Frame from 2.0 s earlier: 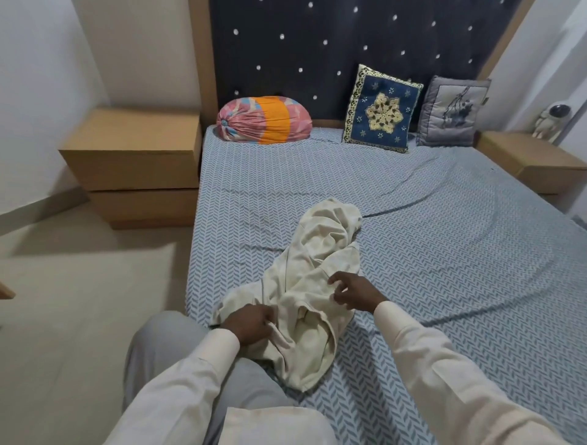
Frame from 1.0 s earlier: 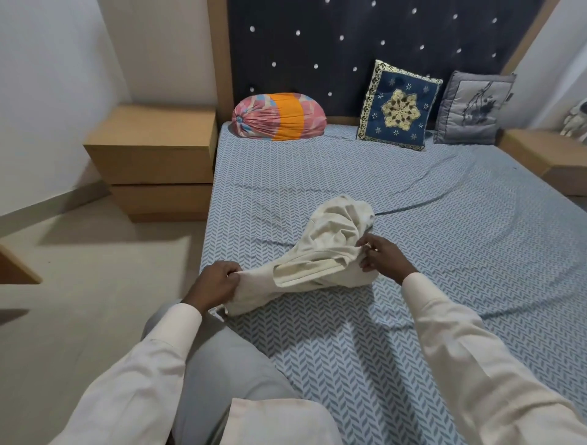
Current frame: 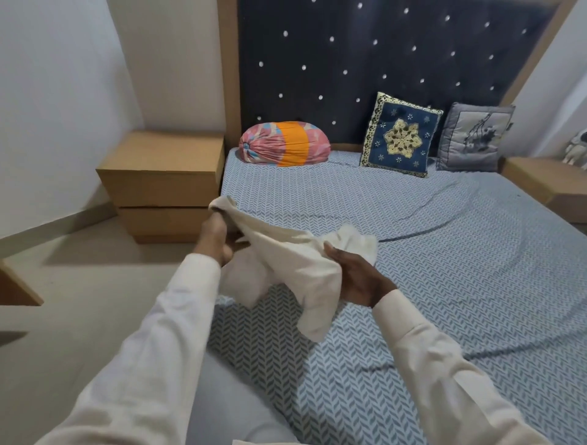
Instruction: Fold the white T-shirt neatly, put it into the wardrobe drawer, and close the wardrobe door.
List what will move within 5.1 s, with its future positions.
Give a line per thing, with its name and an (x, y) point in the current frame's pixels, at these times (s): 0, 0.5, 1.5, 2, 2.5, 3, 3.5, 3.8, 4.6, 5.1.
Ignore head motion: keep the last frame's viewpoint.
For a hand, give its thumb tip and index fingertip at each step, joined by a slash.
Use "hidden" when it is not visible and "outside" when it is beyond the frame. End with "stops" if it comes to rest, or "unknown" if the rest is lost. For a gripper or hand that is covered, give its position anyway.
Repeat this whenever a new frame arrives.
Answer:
off-white T-shirt: (293, 261) (350, 274) (338, 293) (319, 295) (340, 184) (317, 282) (333, 280) (328, 283) (330, 279) (318, 293)
left hand: (235, 202)/(242, 207) (307, 275)/(307, 268) (290, 235)/(291, 235) (269, 279)/(271, 285) (269, 222)/(277, 211) (269, 303)/(258, 282) (273, 255)/(266, 248) (270, 252)/(268, 239) (318, 298)/(311, 294) (271, 305)/(272, 299)
right hand: (322, 244)/(303, 251) (405, 308)/(425, 310) (352, 279)/(349, 278) (358, 290)/(363, 296) (399, 232)/(398, 213) (378, 326)/(378, 316) (406, 321)/(411, 306) (351, 322)/(353, 297) (328, 315)/(336, 303) (350, 314)/(345, 314)

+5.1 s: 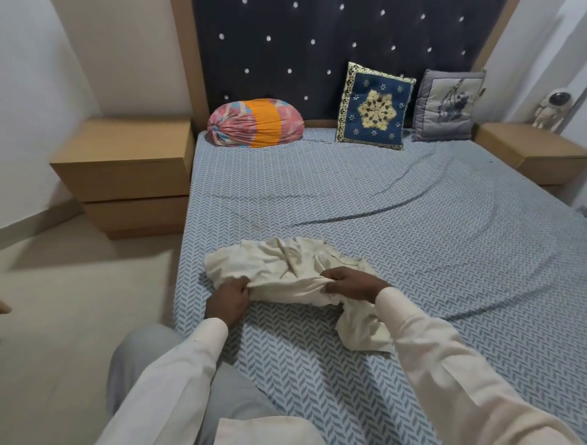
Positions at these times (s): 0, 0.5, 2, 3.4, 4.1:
off-white T-shirt: (293, 273) (294, 300) (315, 266) (291, 263) (288, 258)
left hand: (247, 290)/(248, 284) (234, 282)/(230, 279) (254, 224)/(263, 228) (246, 281)/(232, 272) (194, 274)/(191, 266)
right hand: (325, 291)/(321, 293) (350, 300)/(342, 295) (411, 182)/(401, 174) (380, 272)/(387, 265) (392, 285)/(395, 262)

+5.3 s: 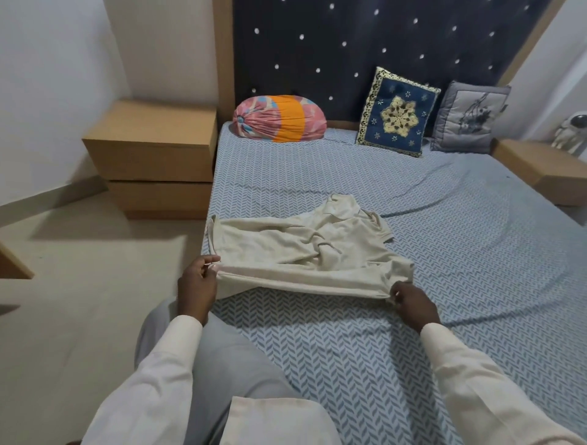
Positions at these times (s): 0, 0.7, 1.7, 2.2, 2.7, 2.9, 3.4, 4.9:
off-white T-shirt: (312, 252) (314, 258) (310, 219) (338, 67) (313, 186) (314, 205) (314, 239) (316, 200)
left hand: (216, 267)/(221, 259) (204, 280)/(215, 273) (243, 181)/(248, 182) (235, 34)/(239, 8) (237, 216)/(243, 210) (232, 246)/(241, 240) (227, 294)/(230, 290) (233, 164)/(219, 160)
right hand: (396, 304)/(392, 299) (362, 309)/(358, 305) (376, 211)/(371, 211) (420, 73)/(418, 60) (383, 215)/(381, 212) (382, 242)/(381, 241) (405, 277)/(406, 276) (406, 175)/(414, 174)

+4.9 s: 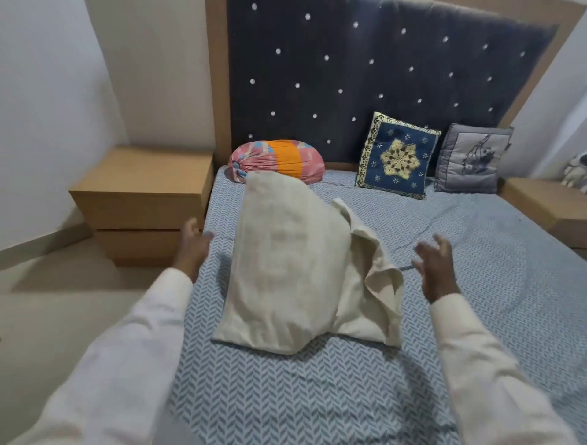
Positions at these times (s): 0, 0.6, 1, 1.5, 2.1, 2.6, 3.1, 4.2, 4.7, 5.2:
off-white T-shirt: (307, 271) (314, 276) (328, 281) (317, 282) (308, 331) (325, 153) (322, 222) (328, 353) (325, 345) (332, 348)
left hand: (214, 230)/(200, 224) (219, 292)/(212, 291) (218, 334)/(223, 325) (192, 319)/(200, 310) (202, 383)/(193, 396) (227, 94)/(231, 77) (217, 235)/(228, 229) (262, 431)/(254, 422) (305, 419)/(311, 376) (305, 419)/(315, 362)
right hand: (409, 244)/(418, 240) (404, 288)/(399, 284) (427, 328)/(436, 328) (362, 319)/(360, 316) (391, 419)/(400, 406) (427, 145)/(436, 119) (407, 235)/(399, 230) (437, 420)/(442, 409) (428, 391)/(426, 396) (503, 437)/(521, 444)

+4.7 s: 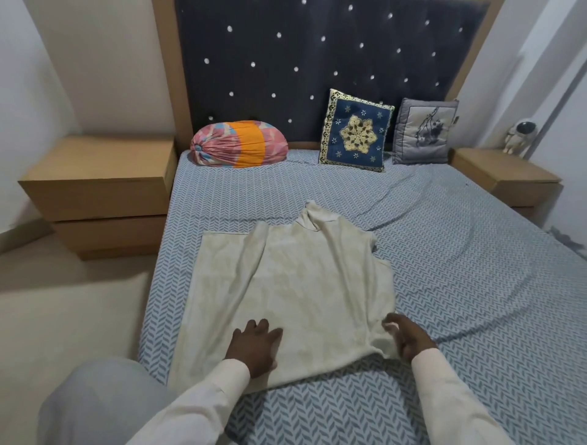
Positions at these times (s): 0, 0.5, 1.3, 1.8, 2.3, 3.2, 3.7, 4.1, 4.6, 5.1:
off-white T-shirt: (289, 298) (296, 300) (304, 301) (272, 296) (263, 281) (275, 291) (285, 299) (288, 303) stops
left hand: (273, 361)/(278, 326) (273, 361)/(281, 314) (286, 334)/(278, 301) (215, 249)/(222, 234) (197, 221)/(196, 220) (203, 285)/(187, 287) (191, 353)/(163, 332) (169, 359)/(155, 328) (220, 399)/(218, 370) (264, 359)/(258, 332)
right hand: (380, 326)/(380, 331) (440, 352)/(455, 356) (430, 319)/(439, 317) (305, 244)/(301, 234) (291, 223)/(289, 223) (260, 284)/(262, 270) (213, 392)/(218, 359) (210, 390)/(212, 373) (277, 364)/(272, 356) (411, 355)/(437, 352)

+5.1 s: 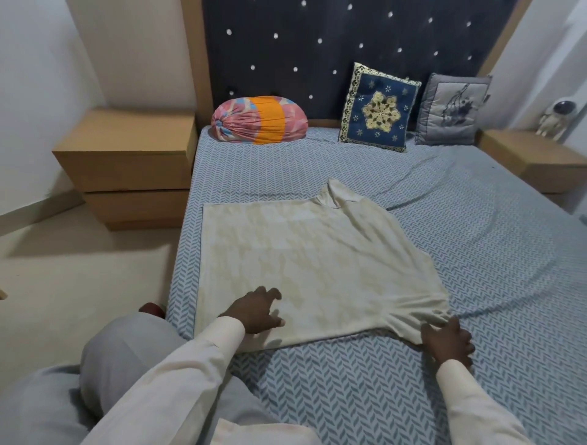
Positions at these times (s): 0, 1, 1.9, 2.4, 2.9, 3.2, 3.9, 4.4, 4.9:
off-white T-shirt: (310, 271) (313, 267) (319, 260) (311, 261) (313, 259) (314, 258) (309, 259) (306, 260) (299, 269)
left hand: (285, 322)/(279, 298) (310, 281)/(299, 261) (308, 240)/(304, 203) (309, 242)/(303, 203) (307, 242)/(303, 201) (304, 240)/(303, 199) (303, 240)/(302, 199) (308, 234)/(299, 204) (242, 221)/(226, 208)
right hand: (427, 328)/(453, 327) (449, 295)/(451, 300) (417, 256)/(419, 251) (398, 226)/(401, 226) (361, 205)/(369, 205) (366, 209)/(369, 204) (335, 194)/(341, 191) (317, 211)/(327, 203) (316, 207)/(319, 193)

